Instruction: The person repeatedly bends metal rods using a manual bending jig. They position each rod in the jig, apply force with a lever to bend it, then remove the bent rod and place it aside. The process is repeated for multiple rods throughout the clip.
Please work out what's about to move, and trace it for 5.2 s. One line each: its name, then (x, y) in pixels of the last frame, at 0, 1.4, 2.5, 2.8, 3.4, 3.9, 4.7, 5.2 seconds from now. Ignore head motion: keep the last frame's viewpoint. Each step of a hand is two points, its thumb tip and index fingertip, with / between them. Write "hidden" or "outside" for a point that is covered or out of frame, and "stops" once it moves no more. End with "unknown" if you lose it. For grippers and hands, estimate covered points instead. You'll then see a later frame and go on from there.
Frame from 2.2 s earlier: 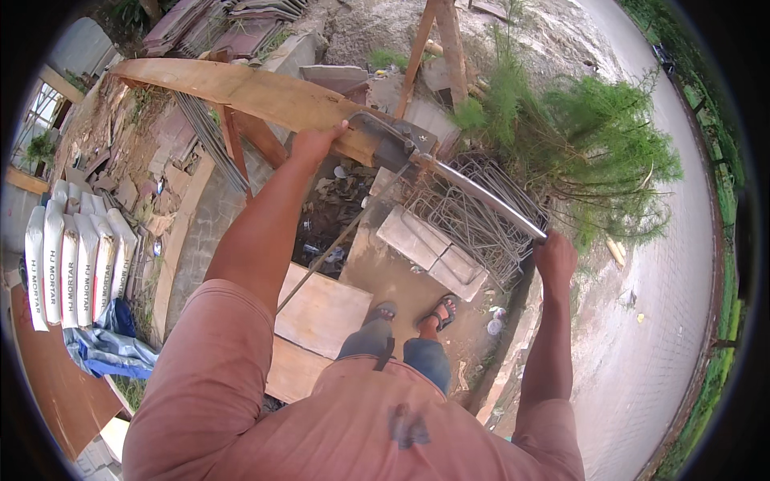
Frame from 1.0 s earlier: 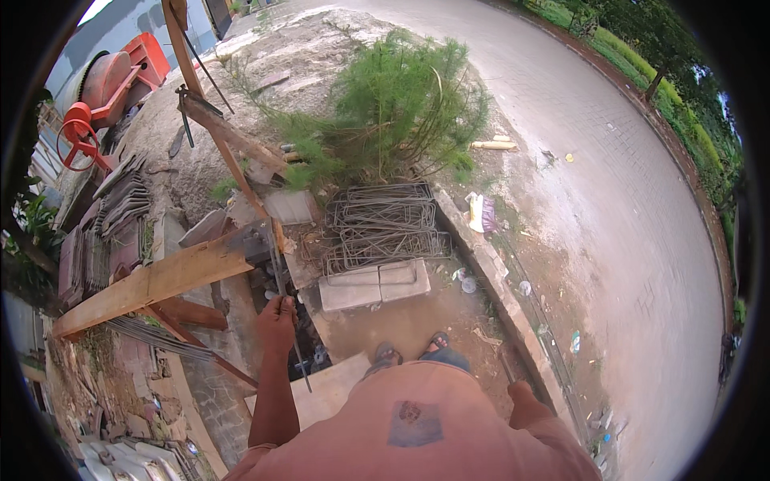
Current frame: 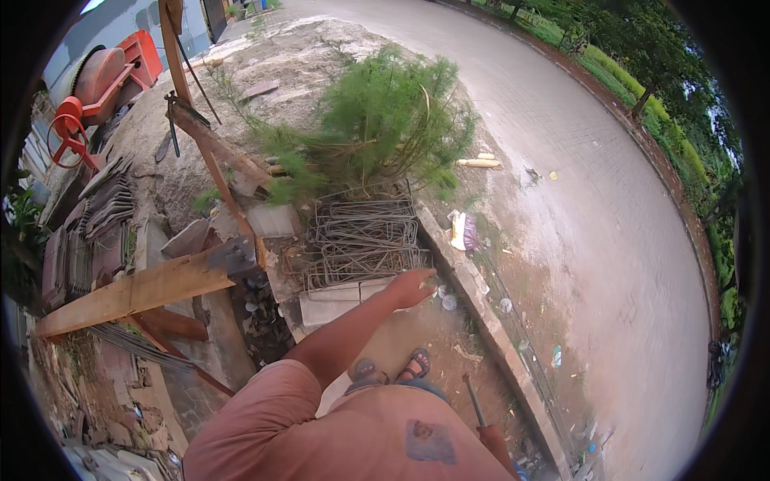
shiny metal bending lever: (475, 403) (297, 288) (344, 408) (360, 433) (397, 463) (366, 463) (363, 452) (405, 447)
left hand: (434, 290)/(433, 272) (314, 275)/(316, 288) (359, 409)/(351, 414) (378, 433)/(378, 438) (414, 455)/(421, 454) (376, 455)/(384, 459) (373, 447)/(373, 450) (417, 442)/(418, 446)
right hand: (476, 427)/(482, 432) (532, 189)/(517, 175) (361, 281)/(360, 277) (343, 304)/(338, 298) (341, 370)/(335, 366) (376, 276)/(372, 269) (356, 330)/(357, 326) (354, 336)/(352, 335)

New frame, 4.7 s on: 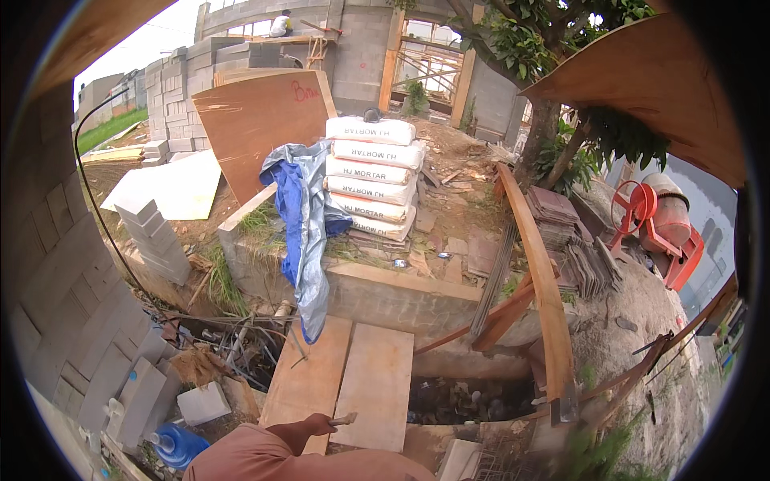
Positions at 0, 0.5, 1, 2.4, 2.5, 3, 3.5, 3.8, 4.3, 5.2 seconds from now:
shiny metal bending lever: (337, 422) (307, 447) (326, 431) (525, 364) (544, 354) (561, 329) (557, 329) (558, 329) (562, 337) (570, 342)
left hand: (337, 432)/(330, 428) (305, 459)/(297, 455) (327, 443)/(318, 437) (351, 427)/(341, 424) (335, 421)/(322, 420) (334, 480)/outside (359, 445)/(349, 446) (403, 392)/(395, 394) (439, 377)/(432, 378) (469, 338)/(460, 340)
right hand: (443, 479)/outside (437, 476)/(437, 474) outside (515, 404)/(519, 406) (539, 388)/(544, 386) (551, 345)/(564, 336) (545, 347)/(557, 338) (543, 351)/(557, 339) (549, 367)/(563, 353) (550, 370)/(567, 359)

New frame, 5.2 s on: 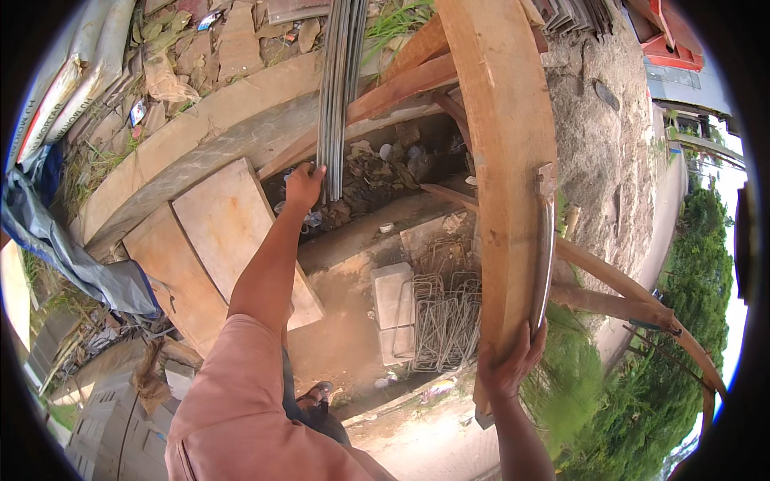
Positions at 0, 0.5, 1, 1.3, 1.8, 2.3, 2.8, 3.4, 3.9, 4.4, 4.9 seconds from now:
shiny metal bending lever: (546, 253) (541, 251) (539, 249) (544, 248) (535, 241) (531, 241) (526, 236) (495, 399) (526, 419) (510, 364) (487, 426)
thin steel rod: hidden (288, 91) (291, 70) (293, 58) (286, 153) (252, 261) (272, 384) (452, 373) (483, 357) (485, 349) (486, 387)
left hand: (323, 168)/(311, 168) (326, 178)/(314, 175) (314, 170)/(304, 166) (290, 147)/(284, 152) (294, 286)/(294, 290) (253, 318)/(259, 322) (288, 436)/(292, 434) (462, 404)/(461, 406) (484, 396)/(477, 396) (416, 413)/(408, 400) (492, 355)/(487, 331)
right hand: (489, 342)/(528, 320) (490, 340)/(528, 317) (490, 339)/(527, 312) (493, 340)/(530, 313) (491, 327)/(526, 302) (501, 286)/(534, 269) (512, 267)/(513, 261) (473, 420)/(477, 420) (488, 431)/(489, 431) (477, 384)/(480, 381) (455, 445)/(461, 437)

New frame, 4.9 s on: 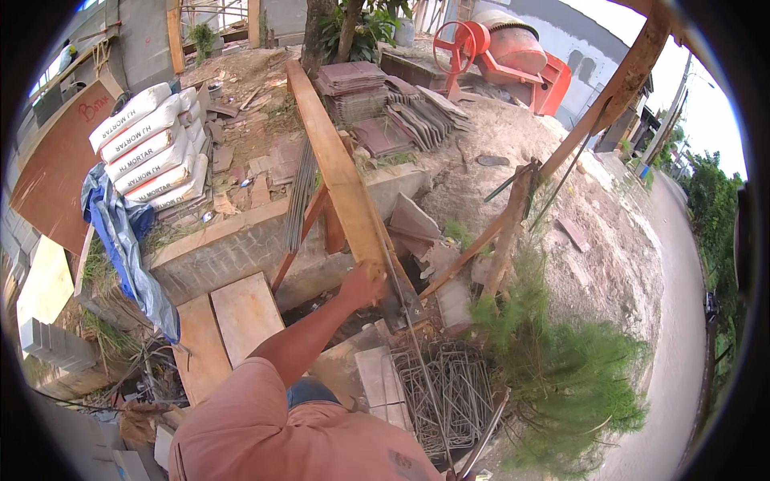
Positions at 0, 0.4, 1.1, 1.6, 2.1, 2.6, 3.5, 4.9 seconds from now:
shiny metal bending lever: (485, 435) (486, 443) (475, 399) (466, 400) (466, 399) (465, 403) (464, 402) (459, 394)
left hand: (382, 277)/(371, 262) (393, 252)/(378, 233) unknown
right hand: (448, 469)/(459, 465) (453, 477)/(465, 475) (441, 437)/(450, 439) (437, 438)/(449, 437) (436, 438)/(448, 437) (436, 442)/(450, 436) (436, 440)/(449, 436) (433, 435)/(444, 440)

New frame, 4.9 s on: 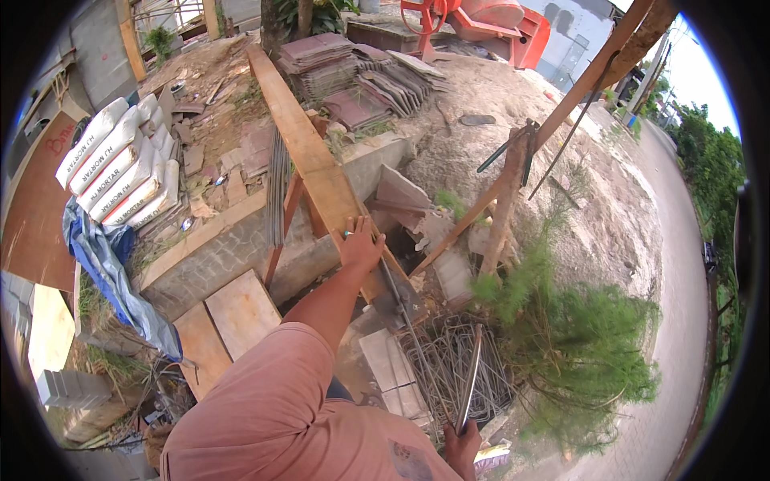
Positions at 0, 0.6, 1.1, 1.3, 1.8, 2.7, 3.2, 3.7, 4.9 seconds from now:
shiny metal bending lever: (470, 381) (473, 385) (472, 388) (475, 387) (470, 362) (472, 323) (483, 309) (475, 300) (480, 272)
thin steel rod: (404, 315) (407, 318) (404, 317) (403, 317) (407, 325) (403, 327) (415, 324) (414, 321) (422, 324)
left hand: (381, 237)/(366, 217) (382, 238)/(366, 218) (382, 237)/(367, 217) (378, 237)/(363, 217) (381, 238)/(366, 218) (379, 239)/(363, 218) (365, 257)/(351, 240) (433, 365)/(441, 371) outside
right hand: (448, 426)/(459, 429) (449, 429)/(461, 432) (450, 433)/(461, 438) (457, 435)/(471, 436) (505, 374)/(505, 370) (506, 318)/(508, 317) (511, 310)/(512, 309) (504, 301)/(506, 300) (505, 285)/(509, 276)

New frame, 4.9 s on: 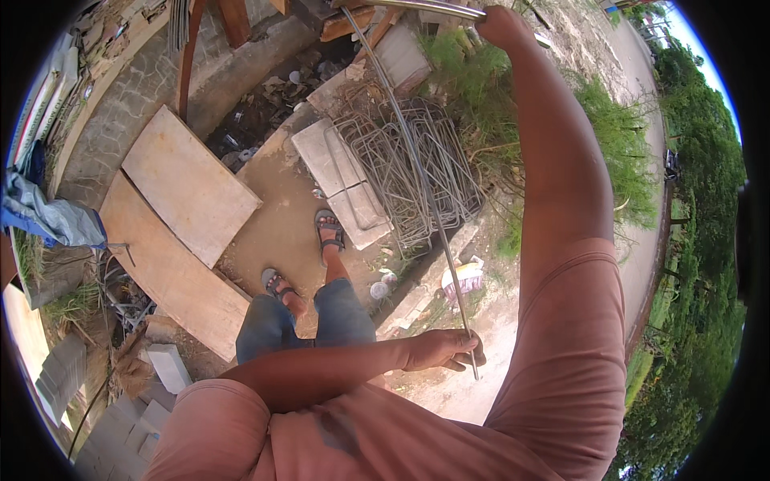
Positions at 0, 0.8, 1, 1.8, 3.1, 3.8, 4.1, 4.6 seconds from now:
shiny metal bending lever: (443, 8) (422, 74) (430, 72) (413, 89) (603, 5) (476, 34) (449, 58) (418, 62)
thin steel rod: (367, 48) (290, 40) (318, 31) (320, 37) hidden outside outside outside
left hand: (476, 336)/(480, 353) (154, 277)/(153, 291) (169, 284)/(167, 299) (125, 246)/(122, 258) (76, 122)/(78, 145) (123, 149)/(126, 167) (139, 123)/(137, 140) (129, 98)/(123, 112)
right hand: (478, 23)/(481, 19) (427, 98)/(455, 114) (437, 96)/(462, 113) (429, 147)/(452, 178) (553, 102)/(564, 123) (455, 130)/(467, 146) (444, 134)/(459, 144) (410, 137)/(425, 144)

